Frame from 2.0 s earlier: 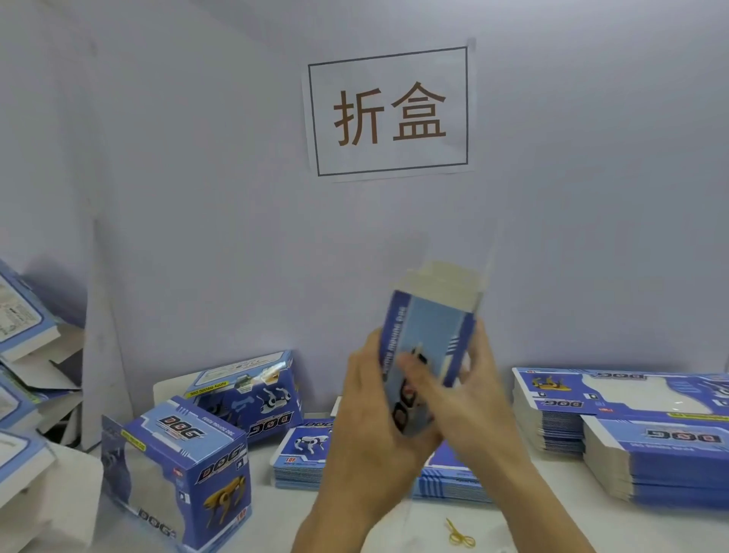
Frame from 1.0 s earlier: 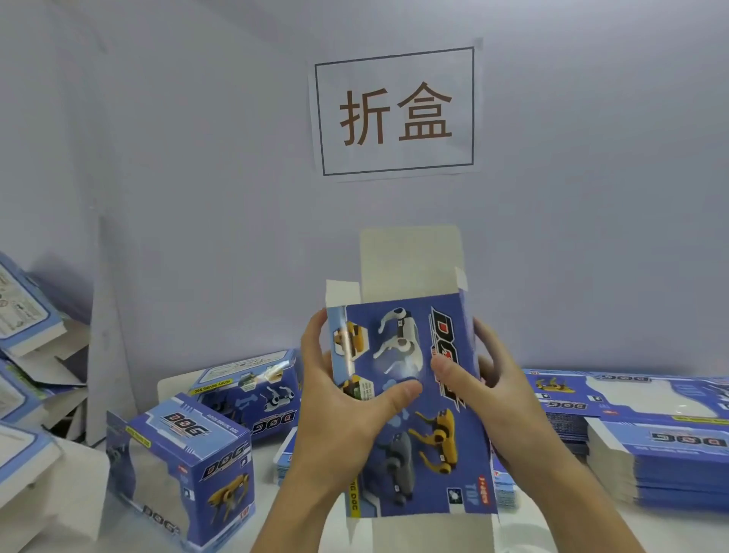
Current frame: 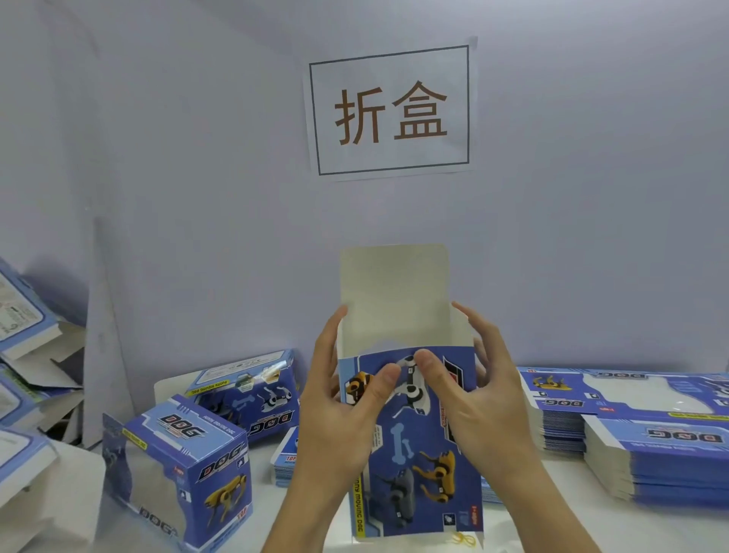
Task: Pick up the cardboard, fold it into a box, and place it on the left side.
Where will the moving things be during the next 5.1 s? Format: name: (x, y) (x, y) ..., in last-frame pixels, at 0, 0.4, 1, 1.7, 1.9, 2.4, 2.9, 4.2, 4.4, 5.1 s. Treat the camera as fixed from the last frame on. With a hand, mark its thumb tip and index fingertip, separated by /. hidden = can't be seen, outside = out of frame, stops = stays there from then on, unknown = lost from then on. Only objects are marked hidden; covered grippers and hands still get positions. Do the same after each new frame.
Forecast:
blue DOG toy cardboard box: (410, 439) (413, 443) (408, 442) (406, 440) (399, 446) (469, 395) (427, 477) (442, 493) (443, 487) (427, 436)
left hand: (395, 365)/(351, 303) (383, 359)/(380, 340) (349, 352)/(345, 300) (332, 341)/(348, 338) (291, 331)/(335, 311) (332, 355)/(352, 347) (342, 380)/(350, 384) (378, 410)/(383, 400) (373, 405)/(379, 392) (358, 325)/(373, 328)
right hand: (423, 356)/(449, 301) (450, 332)/(427, 331) (447, 348)/(436, 307) (447, 357)/(431, 339) (412, 349)/(427, 291) (552, 309)/(542, 309) (429, 380)/(409, 400) (428, 411)/(418, 400) (428, 405)/(415, 385) (452, 352)/(437, 312)

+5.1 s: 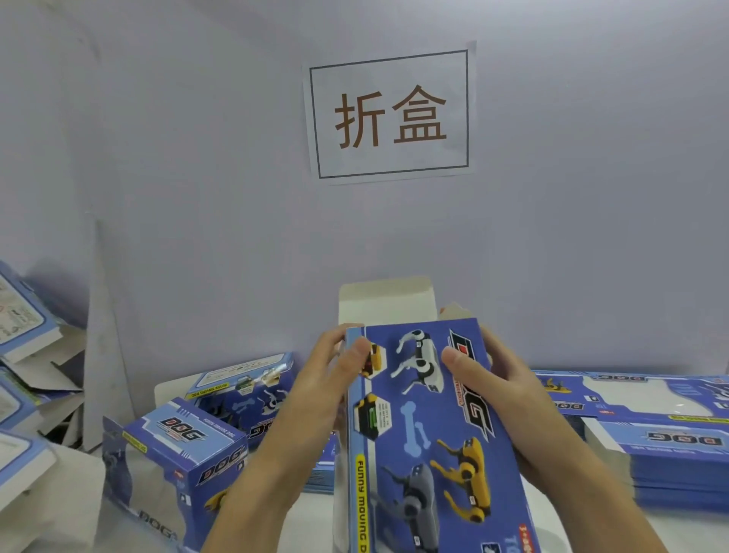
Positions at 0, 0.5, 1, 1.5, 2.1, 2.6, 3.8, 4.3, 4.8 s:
blue DOG toy cardboard box: (427, 439) (405, 407) (408, 428) (408, 439) (406, 436) (404, 438) (404, 442) stops
left hand: (358, 329)/(372, 332) (365, 323)/(344, 292) (370, 342)/(364, 335) (351, 346)/(316, 284) (368, 348)/(357, 323) (354, 356)/(359, 336) (357, 365)/(367, 351) (360, 359)/(374, 350) (367, 368)/(368, 341)
right hand: (451, 355)/(437, 315) (446, 318)/(435, 262) (444, 328)/(432, 320) (449, 345)/(434, 290) (436, 347)/(430, 325) (440, 349)/(427, 346) (441, 350)/(426, 347) (455, 364)/(439, 356) (445, 354)/(430, 349)

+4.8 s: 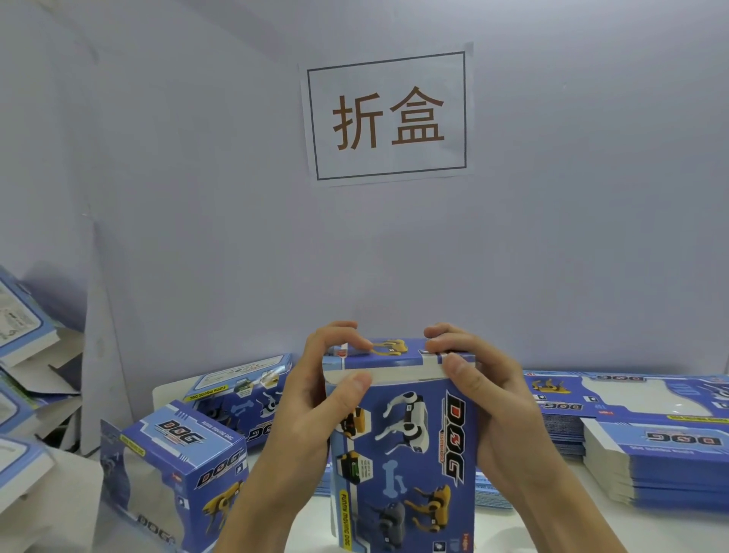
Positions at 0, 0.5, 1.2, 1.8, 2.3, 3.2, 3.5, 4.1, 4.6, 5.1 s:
blue DOG toy cardboard box: (402, 447) (404, 448) (413, 448) (400, 447) (401, 450) (355, 388) (317, 355) (420, 352) (406, 455) (392, 473)
left hand: (365, 370)/(366, 343) (362, 367)/(369, 354) (391, 375)/(395, 363) (384, 382)/(380, 360) (386, 399)/(383, 372) (294, 336)/(282, 318) (225, 353)/(223, 362) (378, 370)/(344, 354) (400, 398)/(353, 337) (390, 395)/(364, 383)
right hand: (443, 356)/(428, 351) (443, 371)/(425, 369) (453, 376)/(438, 374) (415, 385)/(410, 374) (420, 397)/(413, 382) (431, 346)/(436, 321) (363, 389)/(360, 451) (444, 364)/(476, 325) (409, 391)/(434, 337) (418, 399)/(408, 383)

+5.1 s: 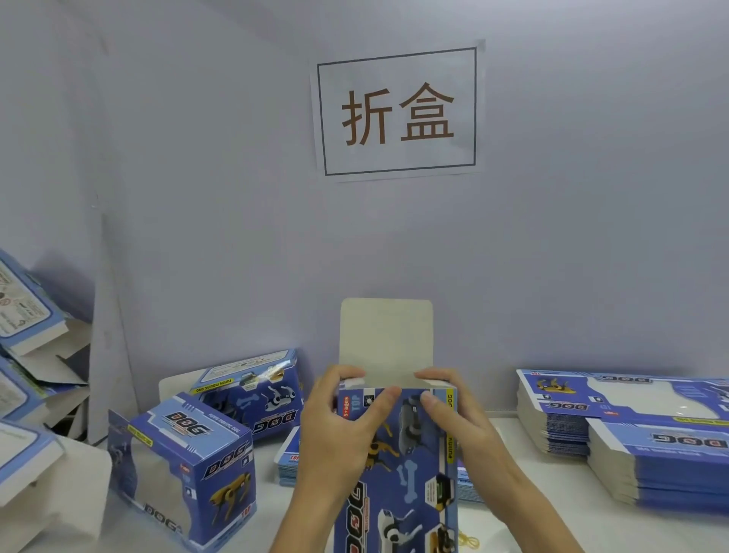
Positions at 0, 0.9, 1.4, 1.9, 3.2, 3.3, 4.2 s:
blue DOG toy cardboard box: (399, 468) (394, 472) (411, 443) (390, 487) (405, 499) (405, 499) (421, 298)
left hand: (398, 390)/(371, 378) (342, 389)/(348, 395) (319, 351)/(335, 333) (359, 414)/(367, 403) (386, 426)/(387, 412) (385, 425)/(390, 410) (359, 388)/(344, 294)
right hand: (425, 395)/(415, 379) (439, 391)/(413, 388) (452, 342)/(443, 340) (433, 383)/(419, 386) (423, 422)/(419, 415) (425, 421)/(418, 410) (569, 434)/(546, 412)

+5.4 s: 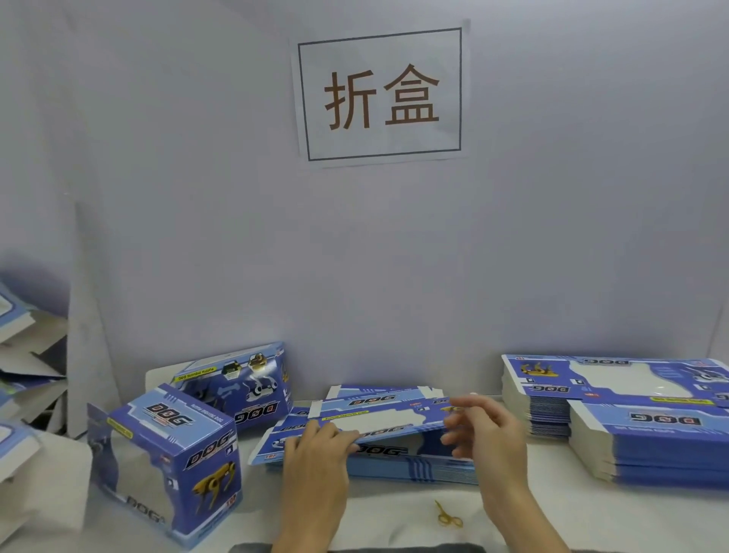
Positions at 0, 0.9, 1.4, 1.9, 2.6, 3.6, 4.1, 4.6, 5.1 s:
blue DOG toy cardboard box: (364, 425) (394, 403) (402, 399) (358, 382) (313, 329) (373, 362) (370, 388) (360, 384) (391, 416)
flat blue DOG cardboard blank: hidden hidden hidden (415, 409) (411, 436) (476, 470) stops
left hand: (356, 427)/(364, 405) (403, 453)/(397, 413) (387, 439)/(386, 413) (346, 402)/(356, 393) (262, 362)/(283, 368) (345, 353)/(318, 333) (361, 337)/(317, 306) (347, 349)/(325, 321) (363, 354)/(362, 327)
right hand: (469, 415)/(446, 405) (427, 417)/(427, 404) (420, 408)/(429, 392) (435, 416)/(432, 406) (419, 430)/(402, 471) (437, 359)/(429, 332) (400, 368)/(398, 328) (392, 363)/(385, 322) (416, 346)/(448, 279)

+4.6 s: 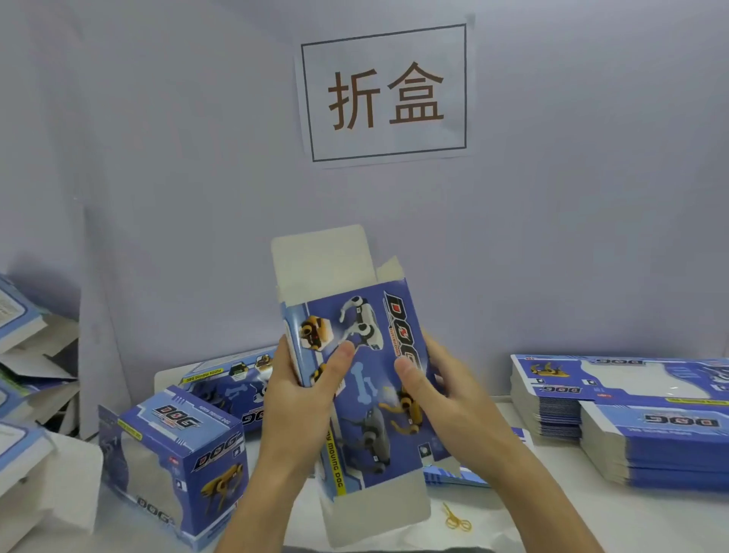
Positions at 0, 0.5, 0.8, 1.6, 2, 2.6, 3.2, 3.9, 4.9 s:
blue DOG toy cardboard box: (364, 388) (399, 421) (386, 426) (405, 439) (407, 441) (401, 430) (389, 429) (447, 394) (435, 448)
left hand: (352, 351)/(330, 322) (368, 357)/(368, 329) (340, 333)/(315, 298) (330, 322)/(359, 340) (333, 340)/(321, 287) (324, 316)/(342, 289) (309, 324)/(336, 339) (384, 343)/(363, 298) (306, 347)/(326, 362)
right hand: (397, 365)/(390, 323) (421, 348)/(454, 280) (399, 357)/(441, 282) (444, 312)/(407, 320) (443, 333)/(437, 277) (467, 304)/(425, 296) (468, 325)/(418, 336) (508, 301)/(527, 269) (443, 385)/(410, 412)

